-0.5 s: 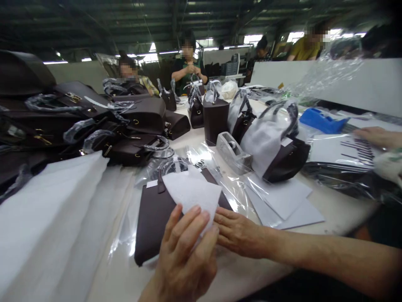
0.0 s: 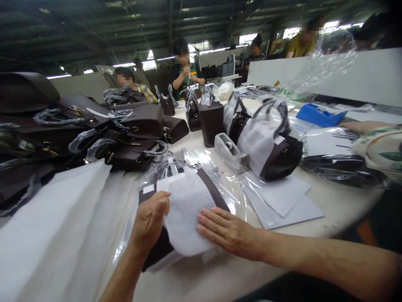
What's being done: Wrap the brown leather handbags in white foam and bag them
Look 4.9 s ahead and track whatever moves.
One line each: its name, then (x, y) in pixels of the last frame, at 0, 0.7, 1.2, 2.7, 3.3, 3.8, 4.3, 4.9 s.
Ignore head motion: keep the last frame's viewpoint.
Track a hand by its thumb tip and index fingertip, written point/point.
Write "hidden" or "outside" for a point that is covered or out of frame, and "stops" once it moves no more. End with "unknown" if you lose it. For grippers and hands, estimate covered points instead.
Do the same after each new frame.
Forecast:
piece of clear tape: hidden hidden hidden hidden hidden (244, 158) (238, 178) (223, 224)
left hand: (164, 203)/(163, 221) (198, 232)/(202, 214) (205, 232)/(210, 214) (207, 233)/(216, 222) unknown
right hand: (214, 235)/(199, 230) (217, 226)/(206, 217) (218, 217)/(218, 193) (237, 145)/(237, 145) (233, 145)/(236, 146) (242, 158)/(244, 160) unknown

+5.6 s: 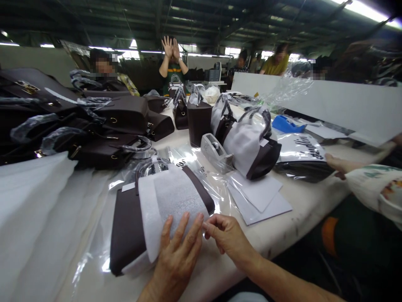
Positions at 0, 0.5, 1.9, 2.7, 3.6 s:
brown leather handbag: (160, 216) (160, 216) (153, 216) (165, 215) (173, 206)
white foam sheet: (171, 206) (172, 206) (175, 204) (160, 205) (172, 200)
left hand: (194, 243)/(205, 231) (193, 240)/(201, 233) (197, 233)/(205, 220) (194, 243)/(203, 227) (131, 177)/(130, 185)
right hand: (203, 223)/(206, 232) (202, 224)/(204, 235) (203, 225)/(210, 224) (148, 200)/(154, 207) (161, 167)/(162, 157)

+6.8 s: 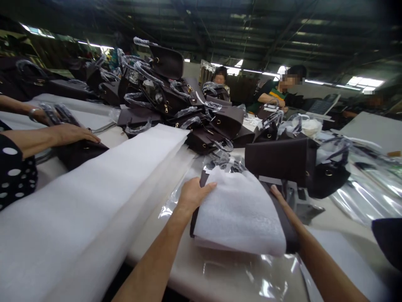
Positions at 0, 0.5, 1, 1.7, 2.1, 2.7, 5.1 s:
brown leather handbag: (242, 211) (240, 217) (237, 218) (237, 215) (238, 215) (240, 213) hidden
left hand: (215, 184)/(207, 190) (201, 250)/(194, 237) (202, 245)/(203, 245) (204, 227)/(203, 227) (204, 225)/(201, 225) (204, 229)/(203, 216) unknown
right hand: (274, 190)/(260, 193) (219, 249)/(213, 225) (223, 238)/(210, 222) (226, 252)/(212, 237) (225, 260)/(208, 246) (221, 259)/(207, 244) (327, 211)/(323, 213)

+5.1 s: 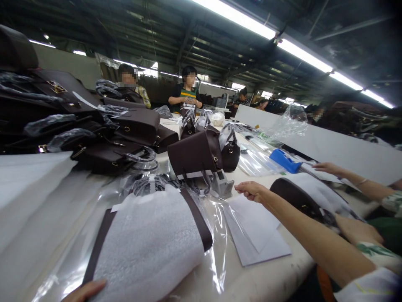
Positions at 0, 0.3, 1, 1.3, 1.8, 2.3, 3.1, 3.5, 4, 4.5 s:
brown leather handbag: hidden (154, 248) (140, 257) (137, 261) (131, 264) (127, 269) (142, 256) (149, 250) (153, 249) (156, 246)
white foam sheet: hidden (154, 250) (140, 258) (137, 263) (132, 265) (127, 268) (142, 256) (149, 252) (153, 251) (155, 247)
piece of clear tape: (235, 190) (232, 191) outside outside outside outside outside outside outside outside
right hand: (234, 185)/(234, 187) (233, 183)/(233, 187) outside outside outside/(122, 300) outside/(129, 276) outside outside outside outside

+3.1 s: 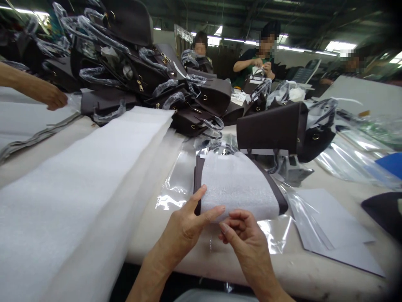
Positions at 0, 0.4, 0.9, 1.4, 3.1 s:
left hand: (202, 218)/(221, 208) (202, 217)/(221, 210) (204, 217)/(222, 211) (204, 217)/(222, 210) (214, 158)/(208, 152)
right hand: (223, 224)/(230, 218) (225, 231)/(231, 231) (223, 223)/(228, 228) (223, 236)/(215, 228) (277, 151)/(257, 159)

